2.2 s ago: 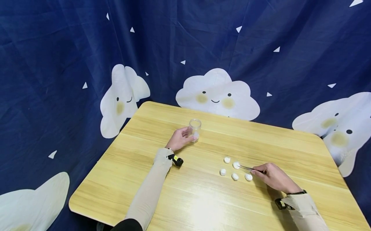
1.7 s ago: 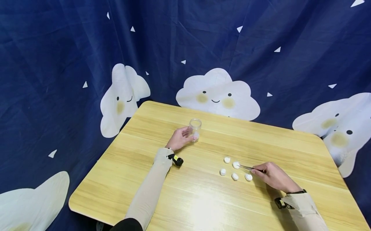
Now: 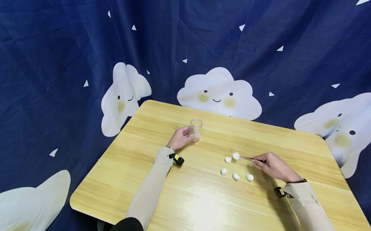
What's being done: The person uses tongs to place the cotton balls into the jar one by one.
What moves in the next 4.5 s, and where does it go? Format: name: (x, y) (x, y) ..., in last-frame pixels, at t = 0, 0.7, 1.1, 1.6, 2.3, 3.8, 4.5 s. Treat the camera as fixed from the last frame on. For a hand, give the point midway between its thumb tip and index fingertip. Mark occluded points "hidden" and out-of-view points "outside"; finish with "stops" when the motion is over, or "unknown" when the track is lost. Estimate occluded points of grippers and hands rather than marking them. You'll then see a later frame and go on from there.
metal tweezers: (252, 158) (246, 150) (242, 143) (239, 138) (234, 131) (215, 120) (211, 123)
white cotton ball: (236, 156) (231, 147) (227, 140) (223, 136) (220, 129) (202, 119) (198, 122)
right hand: (251, 162) (246, 154) (242, 148) (238, 142) (234, 135) (215, 124) (211, 127)

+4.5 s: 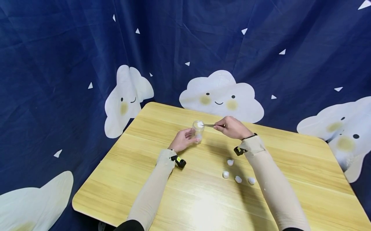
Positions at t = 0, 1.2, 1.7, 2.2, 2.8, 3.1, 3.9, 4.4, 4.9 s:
metal tweezers: (213, 125) (212, 126) (213, 126) (212, 125) (212, 125) (212, 126) (222, 129) (234, 139) (243, 147)
white cotton ball: (200, 124) (199, 124) (199, 124) (199, 124) (195, 135) stops
right hand: (213, 129) (212, 130) (212, 130) (211, 130) (211, 129) (211, 129) (224, 135) (234, 144) (242, 151)

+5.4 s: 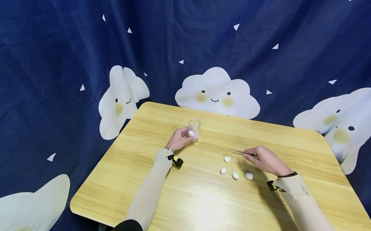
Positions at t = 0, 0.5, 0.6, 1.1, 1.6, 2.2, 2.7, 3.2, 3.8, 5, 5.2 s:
metal tweezers: (242, 153) (243, 159) (243, 159) (243, 161) (243, 162) (243, 163) (243, 163) (242, 161) (241, 158) (237, 149) (237, 148)
white cotton ball: (227, 159) (227, 159) (227, 159) (227, 159) (227, 159) (228, 160) (227, 160) (226, 158) (225, 156) (221, 147) (221, 146)
right hand: (242, 156) (244, 161) (244, 162) (243, 165) (244, 167) (243, 167) (243, 166) (243, 165) (241, 163) (238, 153) (237, 152)

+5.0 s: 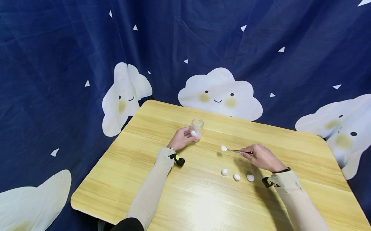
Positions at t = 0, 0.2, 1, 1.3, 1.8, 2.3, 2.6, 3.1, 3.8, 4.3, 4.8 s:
metal tweezers: (239, 151) (239, 150) (235, 142) (232, 138) (227, 132) (224, 124) (220, 121) (213, 122) (211, 124) stops
white cotton ball: (224, 148) (223, 146) (219, 139) (217, 135) (213, 129) (209, 122) (205, 119) (199, 120) (197, 122) (197, 122) (196, 134)
right hand: (240, 155) (239, 153) (235, 145) (232, 141) (227, 136) (224, 128) (220, 126) (213, 126) stops

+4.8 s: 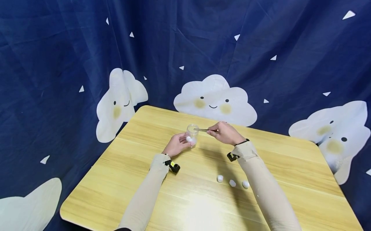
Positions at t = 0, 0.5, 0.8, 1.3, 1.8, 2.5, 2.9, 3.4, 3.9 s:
metal tweezers: (206, 130) (207, 131) (210, 134) (219, 142) (232, 151) (246, 165) (252, 173) (262, 183) (263, 189)
right hand: (206, 133) (207, 134) (211, 138) (220, 145) (232, 154) (246, 168) (252, 176) (261, 186) (261, 193)

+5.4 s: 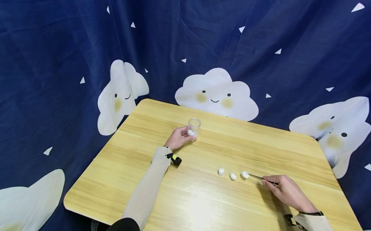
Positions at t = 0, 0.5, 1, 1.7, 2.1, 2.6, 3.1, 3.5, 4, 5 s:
metal tweezers: (262, 178) (259, 172) (256, 165) (249, 157) (245, 152) (240, 144) (233, 136) (229, 131) (224, 126) (211, 121)
white cotton ball: (245, 175) (242, 169) (239, 162) (233, 154) (230, 150) (225, 142) (219, 134) (215, 130) (211, 125) (198, 121)
right hand: (261, 182) (258, 176) (255, 168) (248, 160) (245, 155) (239, 147) (232, 139) (229, 135) (224, 130) (211, 126)

